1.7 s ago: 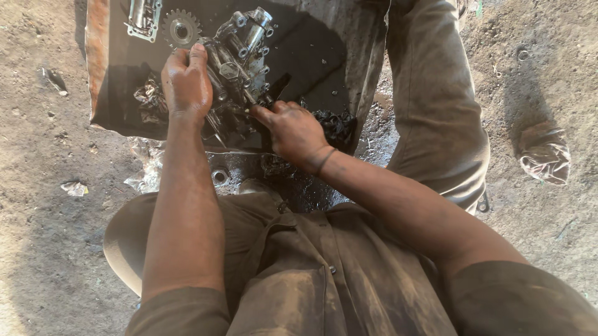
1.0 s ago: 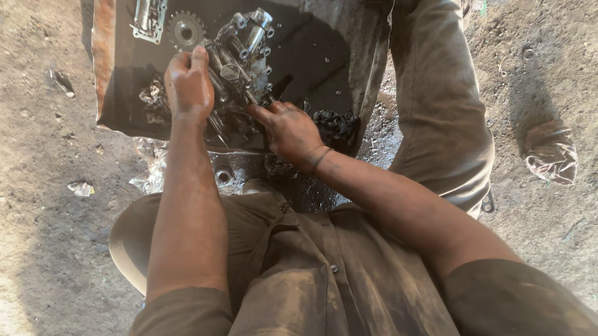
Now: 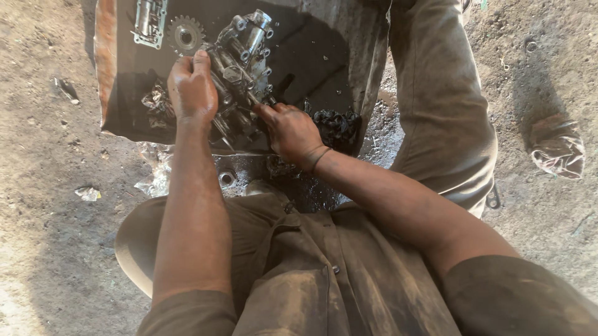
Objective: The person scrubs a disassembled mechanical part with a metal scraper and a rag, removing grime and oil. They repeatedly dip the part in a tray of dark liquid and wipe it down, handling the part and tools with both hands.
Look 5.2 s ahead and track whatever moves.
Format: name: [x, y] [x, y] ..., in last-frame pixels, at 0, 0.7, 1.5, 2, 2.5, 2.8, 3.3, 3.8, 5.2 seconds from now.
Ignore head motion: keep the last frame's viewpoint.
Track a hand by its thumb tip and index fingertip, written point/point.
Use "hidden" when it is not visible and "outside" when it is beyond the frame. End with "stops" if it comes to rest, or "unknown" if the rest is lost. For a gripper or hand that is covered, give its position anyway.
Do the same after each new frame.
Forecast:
metal gearbox housing assembly: [238, 74] [242, 77] [239, 82] [239, 78] [239, 78] [243, 79] [248, 85] [250, 79] [223, 89]
flat metal scraper: [252, 97] [255, 99] [263, 121] [263, 118] [251, 115] [253, 114] [247, 125] hidden [295, 153]
left hand: [197, 51]/[206, 67] [206, 49]/[212, 67] [208, 58]/[210, 68] [204, 58]/[207, 70] [206, 57]/[210, 70] [210, 57]/[214, 69] [218, 57]/[217, 67] [220, 54]/[220, 64] [188, 66]/[195, 78]
right hand: [273, 127]/[256, 106] [279, 125]/[259, 103] [276, 128]/[269, 116] [274, 126]/[280, 118] [256, 119]/[252, 96] [256, 116]/[261, 107] [265, 121]/[249, 120] [250, 119]/[249, 113] [292, 150]/[284, 138]

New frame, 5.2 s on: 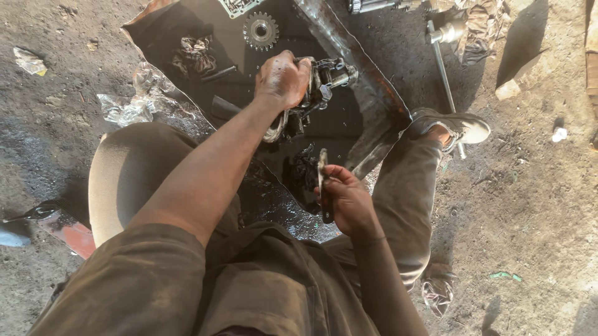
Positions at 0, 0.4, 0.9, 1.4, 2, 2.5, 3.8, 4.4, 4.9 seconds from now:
metal gearbox housing assembly: [310, 94] [310, 92] [310, 95] [310, 94] [313, 97] [317, 100] stops
flat metal scraper: [324, 185] [328, 184] [334, 155] [321, 152] [312, 166] [309, 168] [307, 162] [296, 160] [303, 170]
left hand: [309, 58]/[295, 65] [305, 56]/[292, 65] [307, 61]/[293, 70] [308, 60]/[296, 69] [312, 61]/[300, 68] [316, 64]/[302, 69] stops
right hand: [326, 182]/[322, 167] [341, 198]/[322, 161] [309, 152]/[313, 145] [302, 148]/[310, 136] [292, 164]/[306, 148] [286, 151]/[299, 143] [292, 157]/[297, 145] [287, 160]/[291, 145] [289, 165]/[291, 149]

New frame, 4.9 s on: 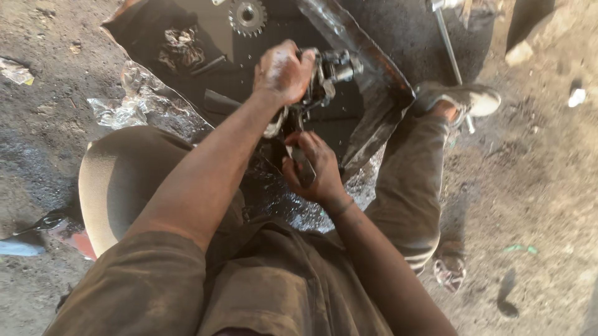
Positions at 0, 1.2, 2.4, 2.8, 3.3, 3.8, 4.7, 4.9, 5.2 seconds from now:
metal gearbox housing assembly: [316, 88] [313, 78] [322, 67] [320, 78] [321, 81] [318, 79] [315, 83] stops
flat metal scraper: [302, 163] [338, 160] [333, 71] [365, 90] [349, 105] [346, 104] [347, 115] [339, 141] [303, 165]
left hand: [310, 52]/[296, 58] [308, 37]/[293, 50] [318, 42]/[303, 54] [320, 42]/[302, 52] [318, 42]/[301, 54] [316, 42]/[301, 53] [317, 41]/[301, 53] [317, 44]/[301, 53] [318, 44]/[299, 45]
right hand: [287, 160]/[287, 143] [318, 153]/[322, 140] [310, 76]/[317, 82] [345, 86]/[329, 100] [323, 104]/[318, 104] [319, 104]/[316, 101] [323, 123]/[320, 114] [329, 144]/[321, 124] [319, 170]/[301, 150]

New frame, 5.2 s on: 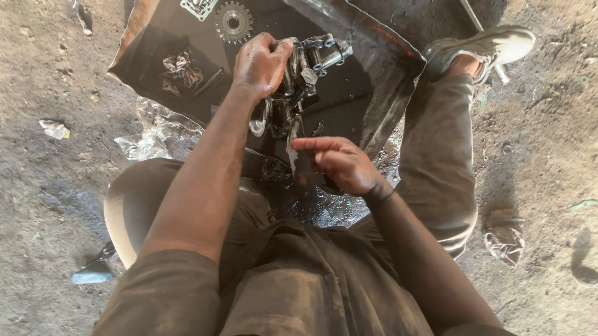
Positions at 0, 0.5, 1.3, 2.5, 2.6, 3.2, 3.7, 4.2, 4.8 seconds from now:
metal gearbox housing assembly: [298, 80] [298, 82] [285, 109] [315, 72] [315, 72] [308, 73] [313, 68] [310, 79] [308, 79]
flat metal scraper: [301, 161] [287, 118] hidden hidden hidden hidden hidden hidden hidden
left hand: [290, 40]/[275, 46] [291, 42]/[278, 51] [304, 53]/[292, 54] [305, 55]/[294, 58] [309, 56]/[293, 56] [308, 50]/[291, 56] [309, 49]/[292, 55] stops
right hand: [317, 162]/[295, 147] [298, 114]/[297, 107] [284, 91]/[301, 86] [277, 108]/[294, 114] [276, 112]/[290, 112] [291, 101]/[300, 94] [291, 99]/[299, 97] [296, 95]/[305, 96] [295, 103]/[300, 97]

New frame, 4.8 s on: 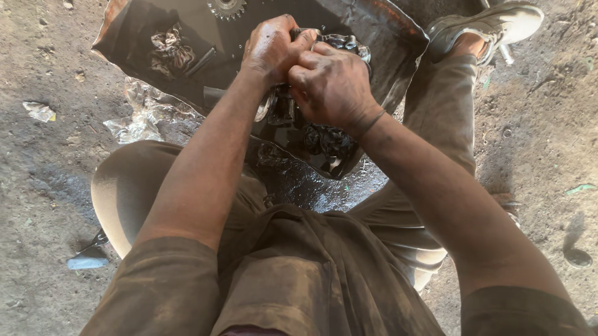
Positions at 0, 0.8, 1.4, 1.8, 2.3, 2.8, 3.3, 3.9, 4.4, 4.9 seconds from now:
metal gearbox housing assembly: [308, 65] [318, 56] [308, 65] [304, 63] [298, 57] [296, 55] [297, 55] [288, 56] [297, 57] [299, 68]
flat metal scraper: hidden hidden hidden [337, 143] [319, 169] [305, 118] [294, 120] [292, 124] [332, 140] [357, 126]
left hand: [314, 34]/[294, 41] [311, 28]/[292, 36] [305, 24]/[287, 34] [293, 15]/[278, 29] [277, 11]/[259, 21] [269, 11]/[263, 23] [272, 9]/[270, 24] [261, 10]/[251, 21] [278, 16]/[263, 28] [278, 19]/[274, 31]
right hand: [295, 90]/[301, 84] [291, 93]/[295, 93] [290, 126]/[293, 114] [342, 129]/[336, 137] [322, 181]/[323, 169] [310, 134]/[315, 122] [301, 133]/[303, 122] [291, 126]/[298, 121] [331, 147]/[339, 135] [360, 135]/[367, 123]

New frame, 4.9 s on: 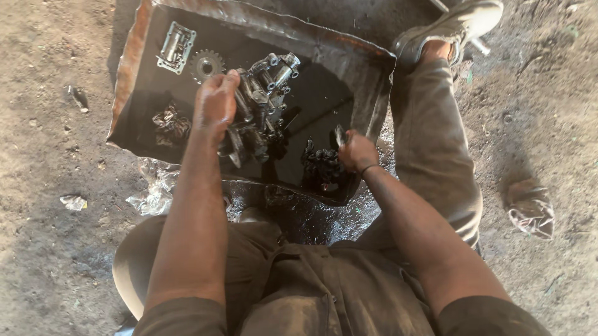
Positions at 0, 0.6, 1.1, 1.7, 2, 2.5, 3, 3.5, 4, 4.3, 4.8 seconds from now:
metal gearbox housing assembly: [261, 105] [270, 110] [294, 94] [316, 112] [305, 115] [295, 116] stops
flat metal scraper: [339, 137] [334, 51] [356, 94] [357, 132] [352, 126] [332, 176] hidden hidden hidden [347, 172] [328, 167]
black oil-soaked rag: [322, 166] [322, 166] [322, 166] [322, 166] [322, 166] [316, 170] [322, 141] [333, 96] [326, 149] [324, 152] [321, 153]
left hand: [232, 70]/[236, 79] [256, 71]/[254, 74] [292, 75]/[283, 64] [311, 89]/[308, 95] [284, 79]/[284, 90] [267, 154]/[265, 155] [312, 141]/[310, 149] [353, 107]/[350, 113] [331, 144]/[328, 158] [302, 170]/[299, 171] [314, 174]/[313, 178]
right hand: [344, 145]/[349, 132] [305, 74]/[338, 38] [342, 96]/[356, 106] [351, 133]/[354, 139] [345, 131]/[356, 126] [331, 191]/[340, 166] [329, 153]/[324, 146] [351, 98]/[360, 79] [322, 167]/[328, 159] [349, 176]/[353, 172] [320, 165]/[332, 171]

